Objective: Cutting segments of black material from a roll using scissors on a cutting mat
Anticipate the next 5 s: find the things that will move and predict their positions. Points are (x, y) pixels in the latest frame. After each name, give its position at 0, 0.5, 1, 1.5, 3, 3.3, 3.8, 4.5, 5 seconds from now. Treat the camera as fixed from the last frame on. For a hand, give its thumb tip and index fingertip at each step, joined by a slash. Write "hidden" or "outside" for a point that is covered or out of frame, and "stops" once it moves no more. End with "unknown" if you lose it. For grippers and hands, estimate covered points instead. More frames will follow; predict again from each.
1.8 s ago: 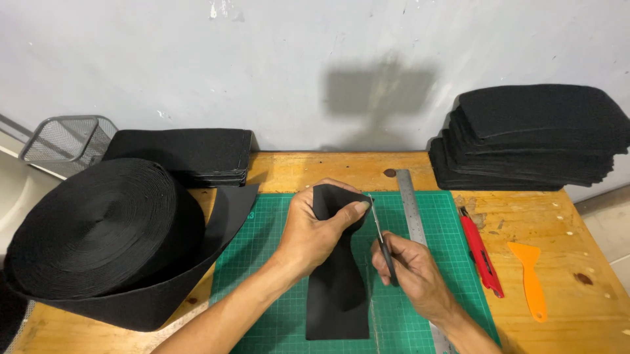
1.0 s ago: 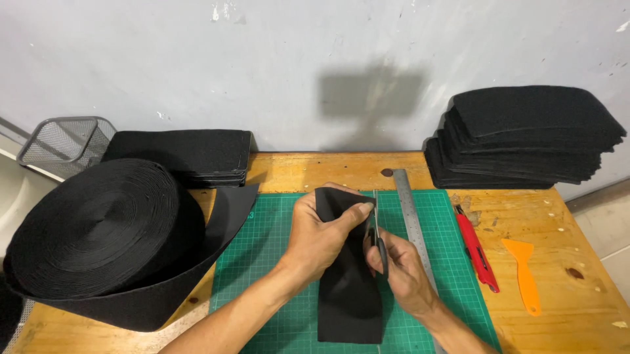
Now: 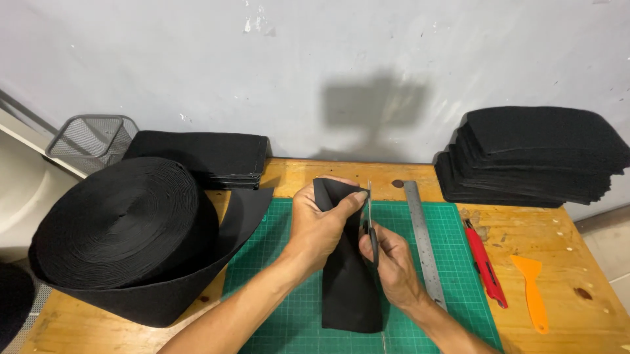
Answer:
black fabric strip: (345, 260) (352, 266) (352, 265) (349, 264) (332, 258) (334, 258) (338, 257) (328, 254) (330, 256)
right hand: (364, 237)/(368, 256) (365, 242)/(360, 251) (364, 239)/(359, 249) (363, 240)/(349, 238) (365, 240)/(363, 257) (369, 240)/(366, 259) stops

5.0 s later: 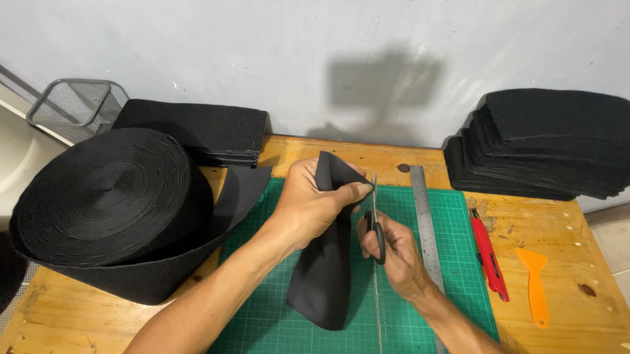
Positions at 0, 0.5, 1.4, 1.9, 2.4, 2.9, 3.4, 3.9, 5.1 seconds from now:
black fabric strip: (329, 244) (338, 247) (315, 238) (303, 237) (296, 235) stops
left hand: (370, 185)/(360, 180) (370, 185)/(363, 183) (362, 187)/(351, 186) (356, 189)/(341, 185) (353, 193)/(342, 185) (352, 195)/(332, 184) (353, 198)/(337, 187) (351, 196)/(336, 187) (354, 191)/(324, 177)
right hand: (369, 233)/(367, 252) (367, 233)/(365, 248) (363, 237)/(370, 258) (362, 239)/(369, 257) (359, 241)/(370, 260) (362, 239)/(368, 261) stops

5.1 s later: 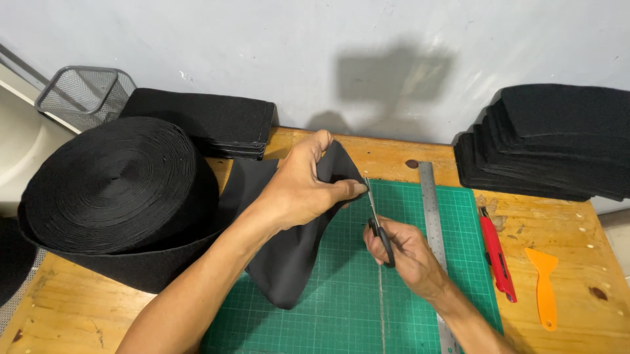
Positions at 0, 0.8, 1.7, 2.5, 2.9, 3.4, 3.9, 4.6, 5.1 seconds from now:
left hand: (362, 186)/(332, 171) (365, 184)/(346, 167) (366, 185)/(347, 171) (358, 187)/(331, 172) (358, 190)/(337, 173) (356, 188)/(340, 173) (357, 189)/(343, 171) (354, 187)/(339, 170) (359, 180)/(331, 165)

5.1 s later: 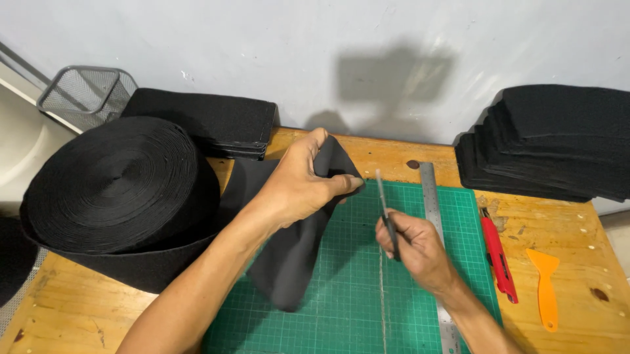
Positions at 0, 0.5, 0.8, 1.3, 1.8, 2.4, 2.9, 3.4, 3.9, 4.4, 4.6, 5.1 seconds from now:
black fabric strip: (301, 229) (333, 228) (339, 230) (353, 246) (354, 246) (359, 247) (357, 247) (355, 246) (355, 246) (345, 243) (341, 242) (334, 239)
black-handled scissors: (387, 216) (407, 206) (399, 213) (395, 219) (391, 218) (392, 218) (391, 218) stops
left hand: (361, 180)/(333, 165) (365, 166)/(347, 157) (372, 168)/(347, 161) (387, 182)/(359, 175) (386, 183)/(356, 181) (386, 181)/(355, 181) (387, 181)/(358, 179) (384, 180)/(357, 177) (384, 182)/(355, 178) (383, 181)/(359, 179) (381, 180)/(354, 178) (380, 184)/(350, 178)
right hand: (384, 230)/(383, 249) (401, 217)/(390, 235) (390, 223)/(397, 246) (392, 236)/(369, 227) (387, 233)/(384, 247) (386, 232)/(387, 249) (387, 233)/(387, 250) (389, 235)/(378, 249) (384, 233)/(387, 251) (384, 235)/(387, 253) (382, 234)/(389, 257) (384, 239)/(388, 258)

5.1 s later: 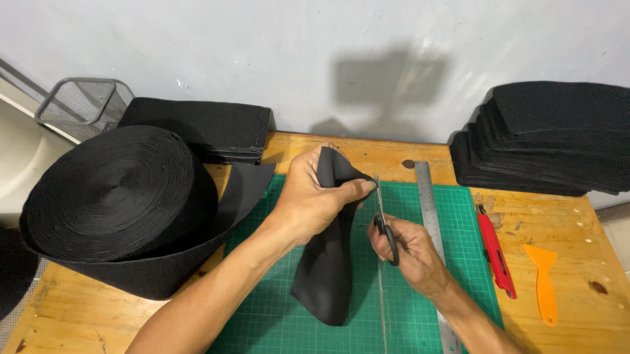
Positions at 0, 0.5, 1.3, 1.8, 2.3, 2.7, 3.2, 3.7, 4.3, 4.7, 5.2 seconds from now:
black fabric strip: (330, 240) (319, 237) (317, 235) (313, 251) (303, 241) (321, 267) (354, 183) (364, 192) (324, 169) (286, 138) (296, 136)
black-handled scissors: (383, 221) (381, 224) (415, 199) (403, 196) (435, 186) (398, 199) (446, 188) (432, 193) (424, 200) (399, 215) (395, 216)
left hand: (374, 184)/(343, 179) (370, 187)/(342, 185) (355, 179)/(347, 169) (369, 211)/(362, 204) (351, 197)/(342, 191) (379, 238)/(372, 226) (397, 203)/(367, 227) (390, 205)/(380, 183) (401, 200)/(384, 200) (365, 164)/(337, 169) (373, 172)/(339, 177)
right hand: (379, 239)/(384, 257) (373, 240)/(386, 260) (409, 208)/(397, 230) (385, 215)/(404, 200) (428, 191)/(413, 212) (381, 219)/(402, 198) (421, 194)/(444, 190) (408, 207)/(427, 196) (402, 210)/(424, 198) (393, 229)/(392, 238) (393, 228)/(392, 240)

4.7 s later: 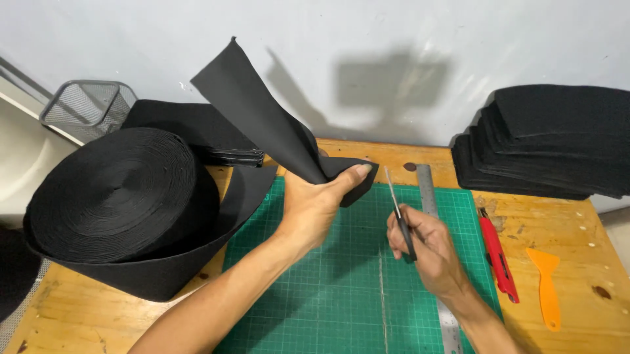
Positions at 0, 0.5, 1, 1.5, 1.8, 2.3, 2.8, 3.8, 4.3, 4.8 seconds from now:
black fabric strip: (287, 141) (298, 138) (298, 136) (301, 134) (302, 133) (304, 133) (303, 133) (308, 157) (309, 156) (313, 149)
left hand: (366, 166)/(338, 171) (374, 174)/(340, 179) (375, 176)/(356, 184) (377, 179)/(371, 180) (375, 179)/(337, 188) (376, 180)/(344, 190) (376, 178)/(333, 183) (388, 192)/(362, 207) (386, 192)/(354, 199) (387, 193)/(355, 202)
right hand: (394, 232)/(392, 240) (394, 231)/(393, 243) (392, 230)/(394, 248) (392, 233)/(396, 251) (391, 233)/(398, 254) (390, 234)/(397, 253) (390, 234)/(393, 252) (391, 243)/(393, 255) (390, 241)/(388, 252) (389, 244)/(395, 254)

